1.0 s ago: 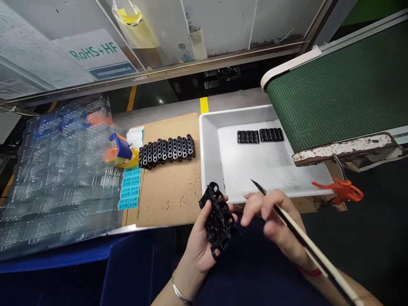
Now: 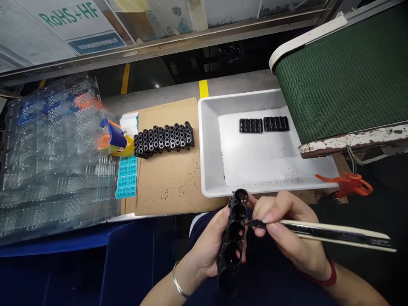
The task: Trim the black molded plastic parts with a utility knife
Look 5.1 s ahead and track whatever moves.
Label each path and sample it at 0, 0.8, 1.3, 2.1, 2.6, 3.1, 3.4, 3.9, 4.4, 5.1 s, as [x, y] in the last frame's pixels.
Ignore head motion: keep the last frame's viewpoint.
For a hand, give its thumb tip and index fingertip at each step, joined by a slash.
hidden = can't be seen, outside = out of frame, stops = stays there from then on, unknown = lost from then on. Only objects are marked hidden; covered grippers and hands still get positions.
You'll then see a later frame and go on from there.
cream-handled utility knife: [322, 232] [323, 245] [320, 238] [315, 233] [303, 216] [294, 201] [317, 232] [321, 267] [315, 242] [289, 230]
black molded plastic part: [233, 241] [238, 245] [238, 243] [237, 245] [242, 239] [234, 229] [232, 230] [230, 238] [227, 231] [191, 195]
left hand: [229, 204]/[244, 225] [235, 214]/[246, 230] [234, 211]/[244, 241] [233, 207]/[247, 230] [245, 204]/[264, 209] [253, 253]/[236, 194] [245, 250]/[240, 204] [243, 255]/[245, 213] [239, 237]/[232, 205] [199, 191]/[179, 167]
right hand: [268, 219]/[269, 229] [264, 229]/[279, 245] [272, 227]/[278, 242] [269, 227]/[270, 236] [271, 234]/[273, 241] [265, 205]/[270, 211] [261, 218]/[267, 223] [256, 235]/[260, 244] [247, 230]/[255, 236] [242, 200]/[233, 204]

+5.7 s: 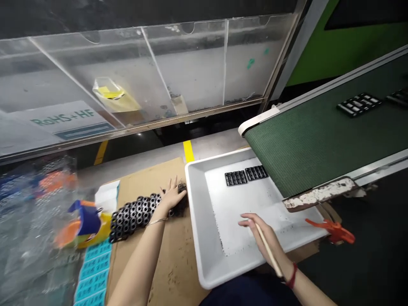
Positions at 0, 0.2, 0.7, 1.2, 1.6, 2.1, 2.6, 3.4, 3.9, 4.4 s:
cream-handled utility knife: [267, 247] [246, 216] [238, 199] [254, 297] outside outside outside outside outside outside
black molded plastic part: [236, 178] [236, 178] [229, 193] [215, 278] outside outside outside outside outside outside
left hand: [184, 190]/[184, 181] [183, 184]/[179, 177] [178, 208]/[173, 198] [227, 258]/[214, 271] outside/[235, 294] outside outside outside outside outside/[237, 305]
right hand: [247, 217]/[241, 217] [234, 202]/[235, 199] [230, 190]/[232, 187] outside/[237, 262] outside outside outside outside outside outside

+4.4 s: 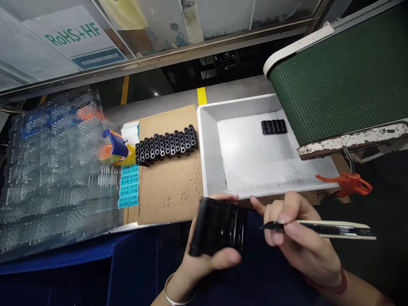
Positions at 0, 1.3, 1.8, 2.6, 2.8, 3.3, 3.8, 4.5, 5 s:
cream-handled utility knife: [319, 228] [328, 265] [338, 231] [277, 202] [271, 200] [265, 201] [269, 200] [278, 199] [262, 258]
black molded plastic part: [219, 229] [229, 232] [217, 222] [218, 221] [220, 221] [227, 223] [225, 224] [212, 216] [199, 223]
left hand: [240, 258]/[229, 199] [214, 221]/[234, 223] [196, 241]/[217, 196] [192, 196]/[231, 182] [193, 195]/[235, 184] [204, 196]/[249, 192] [210, 195]/[262, 212] [191, 196]/[236, 203] [176, 224]/[242, 209]
right hand: [286, 222]/[286, 228] [272, 226]/[276, 235] [304, 210]/[303, 206] [253, 201]/[256, 218] [251, 197]/[259, 214] [242, 206]/[253, 223] [244, 205]/[255, 224] [260, 192]/[258, 208] [255, 247]/[234, 241]

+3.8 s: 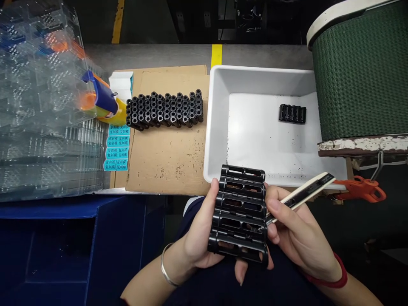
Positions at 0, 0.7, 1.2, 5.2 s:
cream-handled utility knife: [301, 196] [314, 197] [304, 276] outside
black molded plastic part: [239, 214] [225, 201] [215, 208] [204, 101]
left hand: [216, 175]/[283, 206] [198, 173]/[253, 191] [178, 207]/[261, 200] [256, 189]/[257, 133]
right hand: [266, 196]/[272, 218] [290, 183]/[280, 201] [284, 252]/[264, 245] [354, 140]/[391, 150]

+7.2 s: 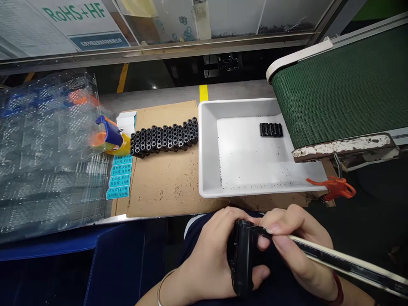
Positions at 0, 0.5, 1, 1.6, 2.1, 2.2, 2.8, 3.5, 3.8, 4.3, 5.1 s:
cream-handled utility knife: [331, 259] [324, 249] [319, 221] [312, 242] [314, 244] [313, 244] [323, 226] [320, 228] [311, 203] [279, 202] [277, 202]
black molded plastic part: [243, 257] [242, 253] [213, 213] [225, 220] [225, 221] [226, 221] [213, 221] [210, 218] [208, 207] [228, 217] [230, 220]
left hand: [268, 274]/[257, 229] [269, 271]/[256, 227] [207, 228]/[220, 191] [206, 213]/[233, 202] [207, 212]/[233, 206] [208, 211]/[233, 208] [217, 254]/[222, 196] [199, 233]/[223, 195] [183, 191]/[227, 179] [206, 189]/[257, 195] [214, 191]/[268, 226]
right hand: [275, 233]/[277, 239] [273, 231]/[274, 236] [291, 208]/[291, 214] [266, 211]/[271, 214] [265, 215]/[270, 218] [265, 217]/[269, 219] [295, 186]/[271, 189] [277, 189]/[262, 192] [272, 188]/[263, 190] [252, 199]/[259, 216] [249, 201]/[254, 222]

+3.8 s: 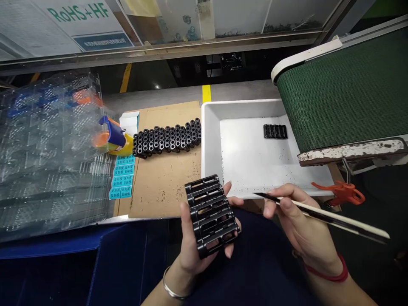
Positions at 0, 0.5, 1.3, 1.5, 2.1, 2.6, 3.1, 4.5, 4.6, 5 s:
cream-handled utility knife: [322, 215] [287, 211] [285, 211] [285, 211] [287, 262] [295, 258] [297, 257] [301, 247] [301, 237] [310, 203]
black molded plastic part: [212, 214] [232, 225] [235, 228] [235, 228] [217, 216] [218, 220] [218, 220] [216, 212] [213, 207] [178, 156]
left hand: [186, 197]/[232, 184] [209, 194]/[262, 202] [217, 196]/[274, 236] [217, 197]/[274, 234] [195, 210]/[242, 208] [196, 223]/[254, 229] [193, 223]/[255, 229] [196, 211]/[242, 219] [191, 205]/[231, 204] [177, 148]/[181, 147]
right hand: [280, 196]/[270, 197] [258, 207]/[265, 224] [254, 209]/[260, 231] [254, 209]/[261, 231] [263, 250]/[254, 250] [260, 236]/[255, 247] [263, 235]/[257, 247] [255, 224]/[250, 235] [258, 215]/[253, 226] [269, 181]/[263, 190]

